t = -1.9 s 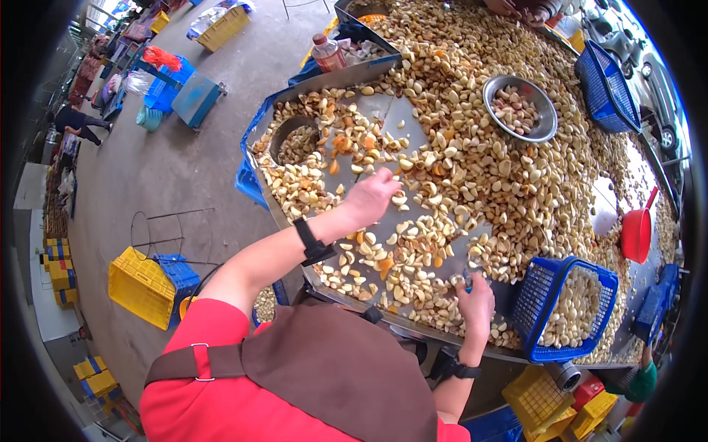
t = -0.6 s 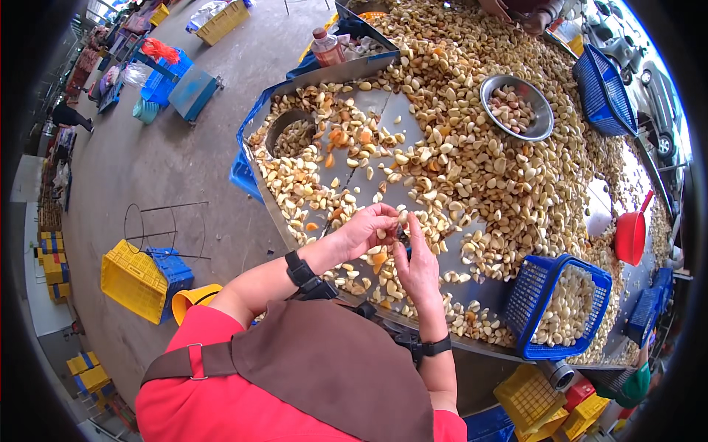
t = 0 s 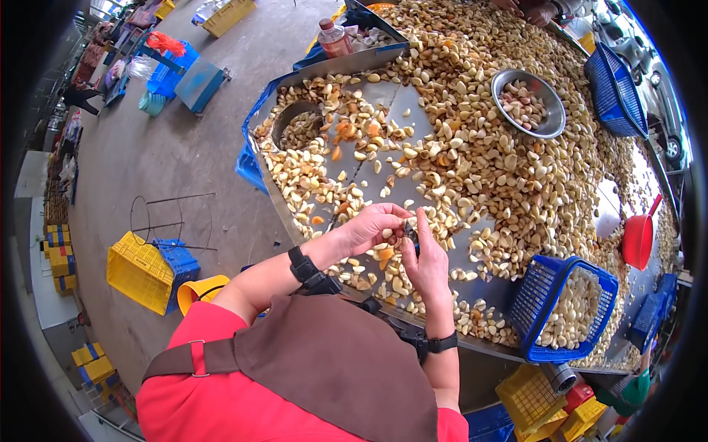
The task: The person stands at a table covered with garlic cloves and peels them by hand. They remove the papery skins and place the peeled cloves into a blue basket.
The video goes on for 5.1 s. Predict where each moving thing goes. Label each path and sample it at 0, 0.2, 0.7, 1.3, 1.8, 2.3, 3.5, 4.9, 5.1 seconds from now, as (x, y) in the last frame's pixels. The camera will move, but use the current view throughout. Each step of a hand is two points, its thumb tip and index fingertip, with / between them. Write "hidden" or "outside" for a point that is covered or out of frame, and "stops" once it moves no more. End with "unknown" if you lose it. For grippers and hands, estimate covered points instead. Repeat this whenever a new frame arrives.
small blue-handled knife: (413, 239) (413, 239) (417, 243) (420, 248) (403, 249) (399, 232) (437, 272) (468, 306) (474, 307)
handful of garlic cloves: (393, 230) (391, 228) hidden hidden (330, 211) (355, 232) (385, 265) (455, 279) (442, 278)
left hand: (402, 221)/(408, 216) (400, 222)/(404, 217) (350, 190)/(350, 184) (369, 231)/(377, 221) (336, 203)/(348, 201) (364, 212)/(371, 223) (403, 260)/(401, 266) (456, 281)/(456, 280) (454, 275)/(453, 277)
right hand: (407, 242)/(423, 210) (404, 238)/(415, 208) (391, 269)/(379, 247) (409, 249)/(417, 233) (384, 240)/(385, 234) (384, 235)/(395, 232) (433, 276)/(442, 266) (465, 283)/(466, 282) (472, 284)/(477, 275)

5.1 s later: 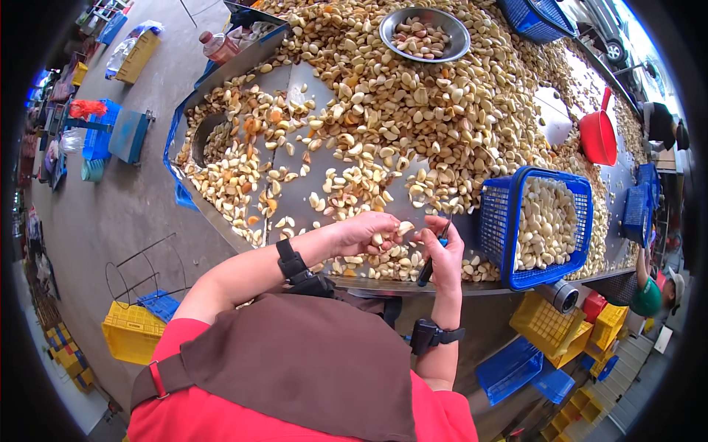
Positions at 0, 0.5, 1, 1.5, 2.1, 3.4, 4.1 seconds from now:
small blue-handled knife: (435, 253) (406, 238) hidden hidden (423, 230) (371, 226) (401, 218)
left hand: (400, 227)/(401, 230) (395, 219)/(397, 219) (397, 225)/(398, 221) (565, 187)/(564, 194) (397, 225)/(403, 221) (359, 214)/(360, 218) (338, 160)/(341, 165)
right hand: (422, 231)/(425, 219) (397, 239)/(410, 207) (452, 238)/(463, 214) (437, 243)/(448, 239) (418, 236)/(429, 227) (362, 224)/(371, 226) (380, 216)/(379, 204)

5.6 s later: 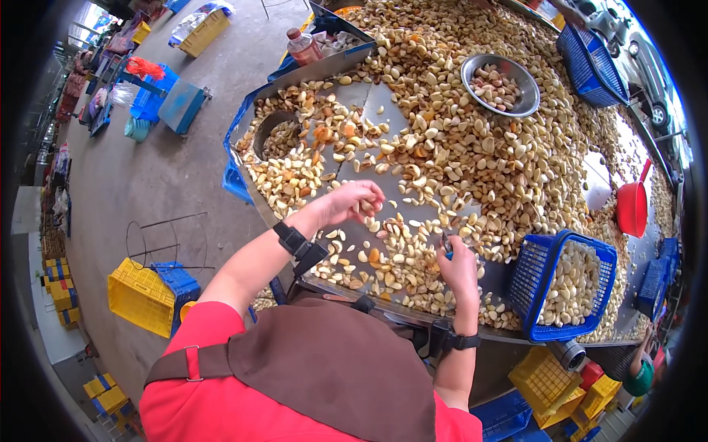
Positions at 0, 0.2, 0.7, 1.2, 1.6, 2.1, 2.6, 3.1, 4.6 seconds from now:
small blue-handled knife: (448, 250) (414, 240) (436, 260) (426, 271) (413, 274) (409, 246) (451, 277) hidden (469, 278)
handful of garlic cloves: (366, 207) (387, 231) (350, 210) (346, 216) (342, 221) (337, 229) (401, 215) hidden hidden
left hand: (378, 197)/(382, 200) (396, 208)/(401, 221) (353, 218)/(357, 207) (351, 208)/(354, 204) (355, 240)/(358, 232) (347, 220)/(354, 223) (413, 195)/(425, 205) (592, 249)/(595, 247) (450, 256)/(458, 247)
right hand: (437, 250)/(444, 241) (405, 237)/(416, 218) (431, 262)/(438, 259) (413, 267)/(414, 261) (396, 273)/(395, 263) (386, 240)/(392, 229) (445, 256)/(442, 244) (469, 275)/(478, 277) (458, 265)/(465, 261)

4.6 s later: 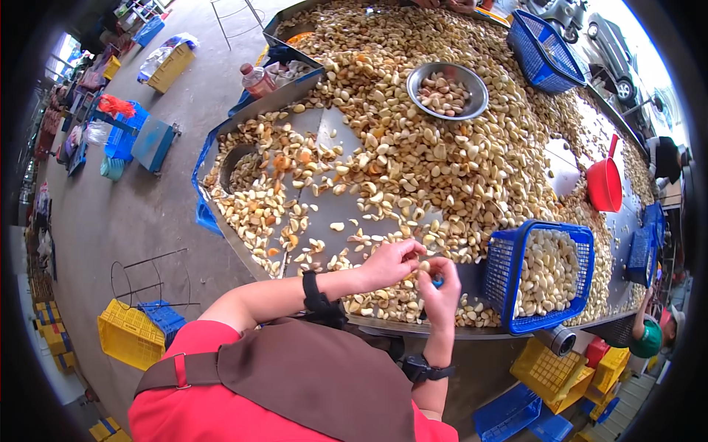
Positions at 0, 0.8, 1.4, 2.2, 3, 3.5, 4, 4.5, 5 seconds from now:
small blue-handled knife: (436, 283) (441, 225) (432, 262) (418, 269) (441, 263) (439, 287) (450, 251) (458, 239) (454, 240)
handful of garlic cloves: hidden hidden hidden hidden (366, 246) (376, 249) (389, 235) (380, 225) (370, 213)
left hand: (415, 264)/(422, 254) (374, 243)/(382, 239) (345, 241)/(352, 234) (363, 235)/(365, 236) (375, 238)/(376, 236) (380, 238)/(392, 234) (388, 232)/(398, 230) (355, 200)/(352, 160) (338, 187)/(336, 179)
right hand: (422, 272)/(429, 266) (441, 229)/(448, 212) (424, 263)/(433, 253) (402, 262)/(407, 254) (437, 267)/(440, 257) (435, 262)/(435, 256) (442, 254)/(453, 248) (453, 242)/(464, 241) (447, 245)/(458, 242)

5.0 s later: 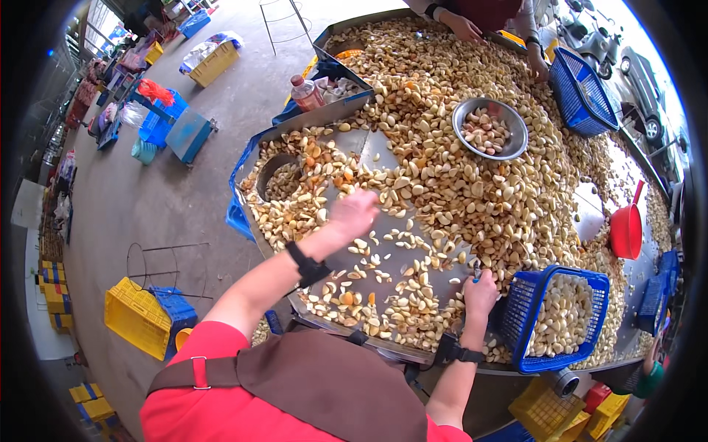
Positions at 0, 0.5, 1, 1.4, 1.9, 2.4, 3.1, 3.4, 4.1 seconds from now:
small blue-handled knife: (477, 275) (571, 323) (446, 243) (429, 255) (418, 259) (418, 257) (447, 277) (457, 284) (564, 304)
handful of garlic cloves: (402, 240) (395, 228) (401, 227) (407, 227) (412, 238) (410, 239) hidden hidden hidden
left hand: (375, 211)/(373, 202) (396, 223)/(406, 229) (395, 201)/(389, 191) (412, 238)/(411, 221) (408, 237)/(413, 229) (407, 240)/(408, 233) (576, 277)/(581, 271) (441, 308)/(445, 306) (337, 304)/(338, 301)
right hand: (470, 279)/(481, 278) (567, 314)/(579, 314) (440, 246)/(461, 227) (418, 253)/(433, 230) (408, 258)/(433, 227) (411, 255)/(428, 227) (437, 287)/(439, 273) (448, 280)/(458, 274) (557, 299)/(566, 292)

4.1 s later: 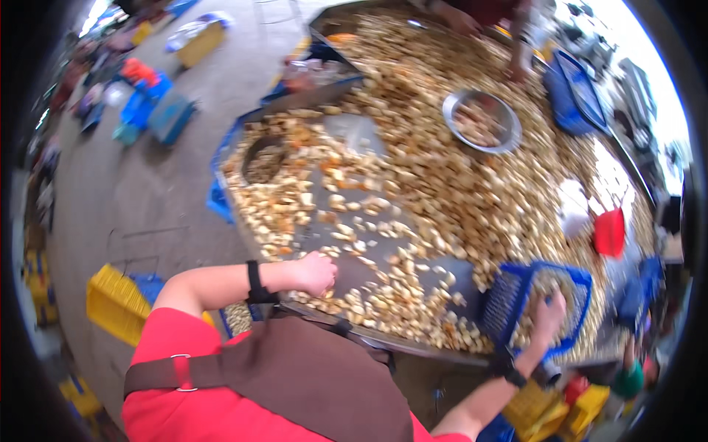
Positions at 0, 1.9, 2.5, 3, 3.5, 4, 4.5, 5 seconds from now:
small blue-handled knife: (550, 298) (421, 261) (422, 259) (442, 274) (461, 288) (454, 283) (435, 274) (413, 270)
handful of garlic cloves: hidden (417, 246) (415, 244) (385, 230) (392, 236) (399, 242) (405, 247) (410, 256)
left hand: (321, 291)/(322, 289) (416, 242)/(414, 238) (413, 244)/(412, 238) (387, 232)/(396, 223) (406, 284)/(416, 279) (399, 271)/(406, 271) (406, 247)/(410, 245) (408, 251)/(414, 249)
right hand: (543, 293)/(552, 287) (412, 257)/(434, 236) (419, 255)/(429, 235) (457, 289)/(467, 265) (456, 292)/(469, 280) (450, 285)/(462, 274) (428, 275)/(446, 258) (405, 270)/(431, 246)

